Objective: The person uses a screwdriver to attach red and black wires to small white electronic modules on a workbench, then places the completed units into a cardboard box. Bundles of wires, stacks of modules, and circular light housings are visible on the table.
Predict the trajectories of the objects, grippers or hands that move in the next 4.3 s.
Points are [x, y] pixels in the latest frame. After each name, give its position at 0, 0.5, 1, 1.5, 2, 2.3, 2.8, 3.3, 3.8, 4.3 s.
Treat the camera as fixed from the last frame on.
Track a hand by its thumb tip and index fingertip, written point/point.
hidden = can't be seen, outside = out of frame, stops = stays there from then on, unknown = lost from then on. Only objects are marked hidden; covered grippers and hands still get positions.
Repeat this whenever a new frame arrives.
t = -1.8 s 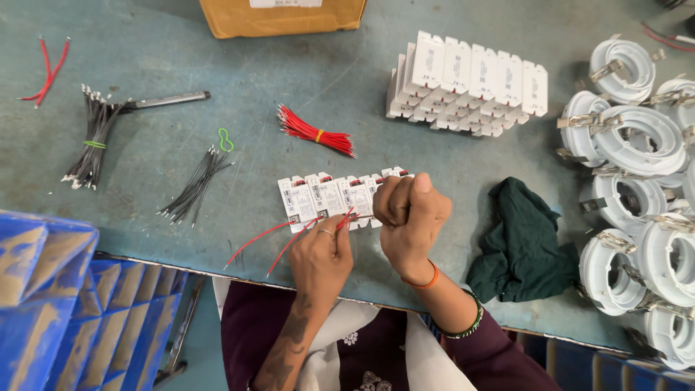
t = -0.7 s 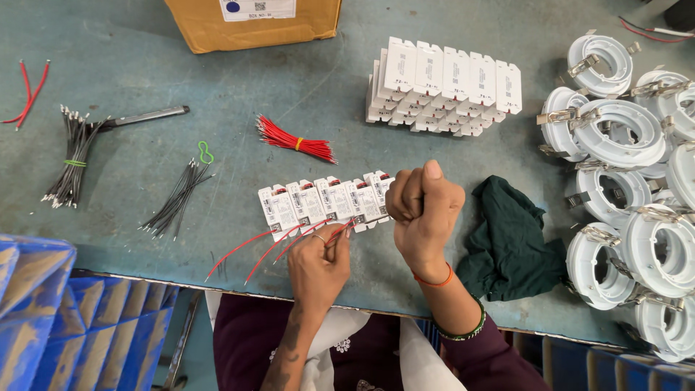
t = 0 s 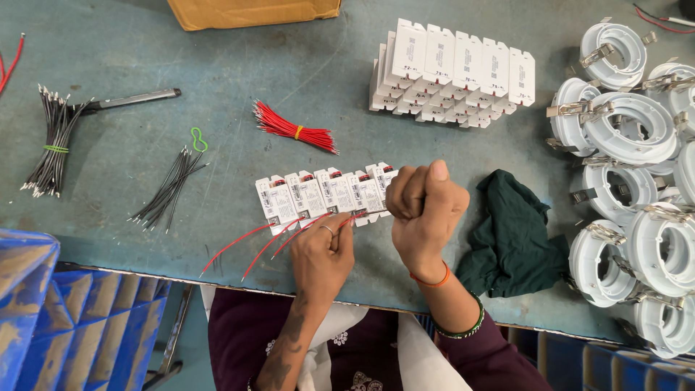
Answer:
green-handled screwdriver: [397, 207] [393, 207] [394, 206] [414, 199] [433, 197] [433, 196] [426, 196] [422, 197] [432, 188] [432, 184]
red wire 4: [347, 219] [353, 217] [321, 228] stops
red wire 5: hidden hidden [275, 230] [373, 221] [375, 216] [374, 214] [377, 213] [381, 212] [351, 217] [351, 217]
left hand: [348, 222]/[347, 218] [355, 220]/[353, 217] [273, 244]/[275, 230] [367, 224]/[369, 222] [371, 217]/[369, 215] [371, 216]/[371, 211] [374, 215]/[375, 213] [380, 214]/[379, 208] [191, 169]/[172, 157] [185, 165]/[177, 167]
right hand: [439, 168]/[422, 212] [431, 171]/[415, 211] [439, 169]/[419, 206] [445, 147]/[432, 194] [485, 158]/[460, 201] [489, 158]/[462, 202] [475, 162]/[452, 203] [469, 162]/[446, 202] [478, 145]/[456, 187] [472, 141]/[452, 183]

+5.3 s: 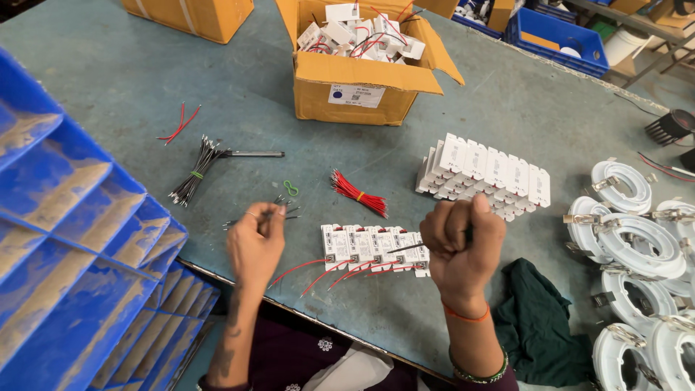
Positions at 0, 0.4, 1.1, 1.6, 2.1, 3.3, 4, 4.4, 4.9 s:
green-handled screwdriver: [434, 241] [433, 227] [390, 230] [364, 237] [360, 237] [364, 234] [360, 238] [356, 240] [354, 241]
black wire 1: [268, 215] [264, 207] [294, 244] [304, 258] [309, 260] stops
black wire 2: hidden hidden [297, 241] [307, 255] [315, 255] [320, 251] [322, 251] [326, 250] [318, 256]
left hand: [284, 211]/[279, 214] [267, 211]/[262, 207] [308, 247]/[309, 239] [310, 263]/[310, 252] [315, 263]/[314, 253] [318, 258]/[320, 253] [319, 260]/[321, 254] [322, 260]/[324, 249] [326, 259]/[323, 253]
right hand: [486, 201]/[464, 244] [486, 188]/[464, 232] [424, 189]/[412, 233] [383, 197]/[380, 238] [381, 196]/[375, 234] [393, 194]/[382, 233] [387, 200]/[376, 237] [383, 205]/[374, 241] [378, 207]/[371, 242]

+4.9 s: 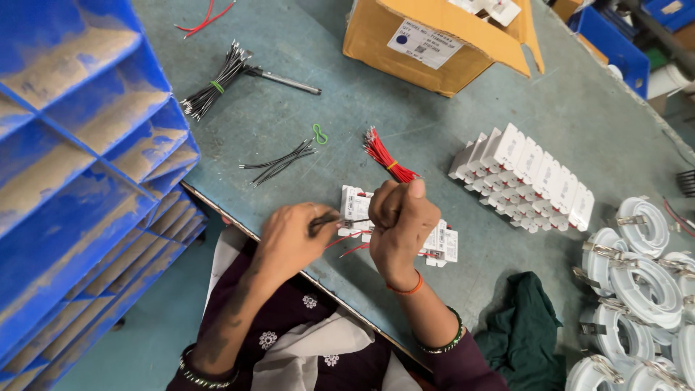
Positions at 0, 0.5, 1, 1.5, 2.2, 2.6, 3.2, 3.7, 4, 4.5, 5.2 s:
green-handled screwdriver: [380, 217] [412, 220] [415, 221] [412, 220] [405, 220] [400, 220] [438, 228] [442, 226] [438, 226] stops
black wire 1: [325, 220] [311, 214] stops
black wire 2: [328, 217] [327, 211] [352, 230] [349, 228] [354, 228] [356, 228] [354, 224] hidden hidden hidden hidden
black wire 3: hidden hidden [360, 227] [359, 226] [364, 225] [365, 226] [373, 232] [381, 238] [377, 235] [377, 235] [376, 240]
left hand: [335, 223]/[333, 216] [335, 218]/[333, 204] [355, 233]/[356, 227] [350, 232]/[354, 222] [355, 229]/[356, 224] [359, 229]/[361, 226] [346, 231]/[368, 214] [383, 237]/[384, 234] [380, 227]/[382, 224] [374, 236]/[374, 234] [374, 247]/[374, 241]
right hand: [420, 189]/[396, 222] [458, 181]/[433, 221] [455, 178]/[435, 218] [448, 178]/[429, 217] [441, 180]/[420, 218] [434, 179]/[415, 217] [486, 183]/[461, 225] [483, 179]/[461, 223] [479, 177]/[457, 222] [474, 178]/[455, 222] [474, 176]/[453, 220]

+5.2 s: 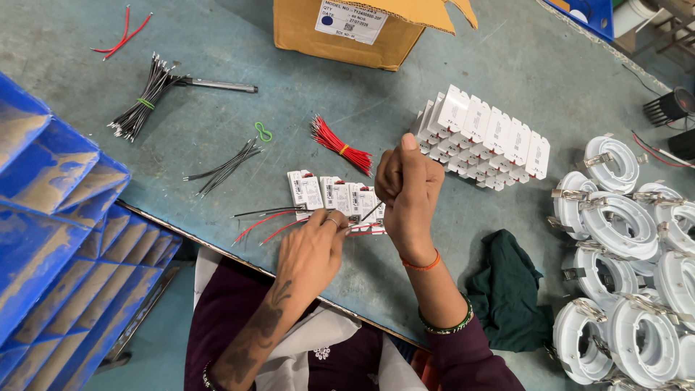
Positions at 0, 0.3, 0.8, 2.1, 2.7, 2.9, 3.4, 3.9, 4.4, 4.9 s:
green-handled screwdriver: [388, 199] [386, 197] [379, 200] [377, 202] [376, 201] [405, 200] [515, 217] [535, 232] [547, 242] [434, 213]
black wire 3: [345, 225] [342, 230] [336, 229] [346, 223] [333, 221] [315, 231] stops
black wire 4: hidden hidden hidden hidden hidden hidden [237, 150] [246, 153] [252, 150] [354, 227]
black wire 5: hidden hidden hidden hidden hidden hidden hidden hidden [257, 147] [358, 223]
left hand: [343, 231]/[342, 226] [346, 237]/[347, 232] [341, 229]/[341, 223] [345, 231]/[347, 225] [334, 222]/[338, 213] [240, 153]/[237, 145] [232, 151]/[226, 152] [244, 148]/[237, 148] [261, 143]/[256, 143] [362, 228]/[362, 223]
right hand: [413, 141]/[405, 189] [410, 140]/[402, 190] [399, 145]/[395, 192] [401, 152]/[392, 196] [397, 147]/[390, 193] [439, 151]/[424, 198] [630, 185]/[555, 236] [667, 209]/[581, 257] outside/[601, 275] [483, 170]/[456, 213]

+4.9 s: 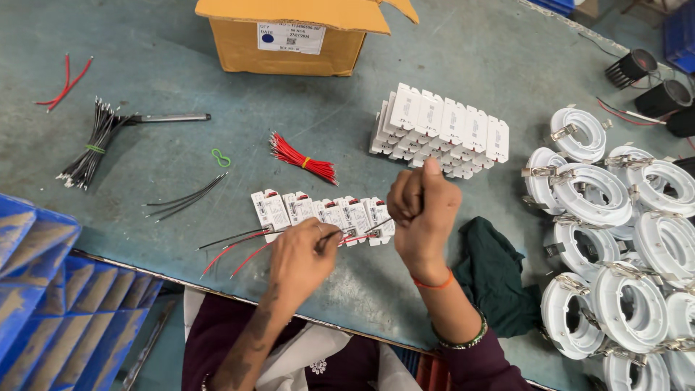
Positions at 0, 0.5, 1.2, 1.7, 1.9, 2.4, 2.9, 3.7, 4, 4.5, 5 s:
green-handled screwdriver: [399, 213] [386, 215] [385, 211] [382, 212] [383, 212] [372, 212] [379, 211] [421, 222] [418, 224] [419, 224] [411, 226]
black wire 4: [330, 236] [340, 237] [341, 234] [348, 229] [348, 229] [349, 231] hidden hidden hidden hidden hidden
black wire 5: [333, 231] [343, 232] [345, 230] hidden hidden hidden [345, 230] [368, 234] stops
left hand: [338, 236]/[337, 231] [347, 240]/[342, 236] [343, 235]/[341, 232] [343, 234]/[342, 233] [344, 235]/[342, 233] [346, 237]/[346, 231] [334, 234]/[338, 229] [361, 245]/[363, 238] [355, 252]/[361, 235] [356, 250]/[361, 233] [357, 256]/[363, 233]
right hand: [437, 163]/[421, 209] [417, 167]/[408, 211] [422, 166]/[406, 208] [418, 166]/[402, 208] [418, 167]/[402, 208] [405, 168]/[394, 209] [414, 167]/[400, 206] [467, 186]/[445, 222] [462, 189]/[441, 225] [462, 190]/[442, 227] [453, 198]/[428, 232]

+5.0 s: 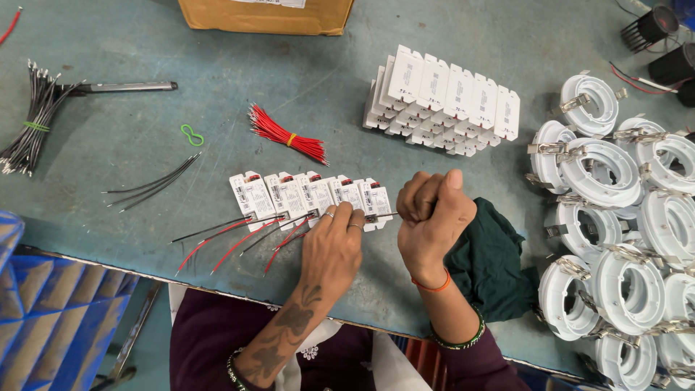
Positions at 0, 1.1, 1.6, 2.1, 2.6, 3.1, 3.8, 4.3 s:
green-handled screwdriver: [410, 212] [464, 198] [437, 191] [429, 203] stops
white electronic module 1: [253, 199] [253, 199] [251, 197] [248, 202] [246, 202] [246, 203] [244, 217] [244, 219]
white electronic module 5: [375, 203] [375, 203] [375, 203] [370, 190] [373, 193] [373, 195] [376, 218] [368, 235]
red wire 2: [240, 241] [240, 241] [254, 235] hidden hidden hidden hidden hidden
red wire 3: [280, 244] [280, 244] [280, 244] [280, 244] [280, 244] [280, 244] [290, 225] [297, 220]
red wire 4: hidden hidden [311, 230] [311, 230] [305, 241] [305, 249] hidden hidden
red wire 5: hidden [334, 226] [334, 226] [323, 228] [309, 231] [312, 240] [319, 237] [324, 235]
black wire 1: [208, 228] [208, 228] [239, 221] hidden hidden hidden hidden hidden
black wire 2: [262, 236] hidden [258, 227] [277, 224] [277, 223] [273, 224] hidden hidden
black wire 4: hidden hidden [311, 227] [311, 227] [308, 244] [309, 252] [313, 239] [315, 230]
black wire 5: [364, 219] [338, 223] [338, 223] hidden hidden hidden hidden [326, 232]
left hand: [351, 238]/[357, 215] [306, 241]/[307, 218] [259, 238]/[239, 215] [263, 241]/[253, 224] [276, 239]/[262, 230] [262, 243]/[257, 233] [298, 237]/[282, 227] [293, 232]/[281, 228]
right hand: [458, 180]/[429, 216] [514, 179]/[479, 207] [384, 166]/[404, 171] [340, 235]/[332, 212] [332, 234]/[324, 223] [334, 239]/[317, 229] [313, 242]/[310, 234] [347, 210]/[344, 202]

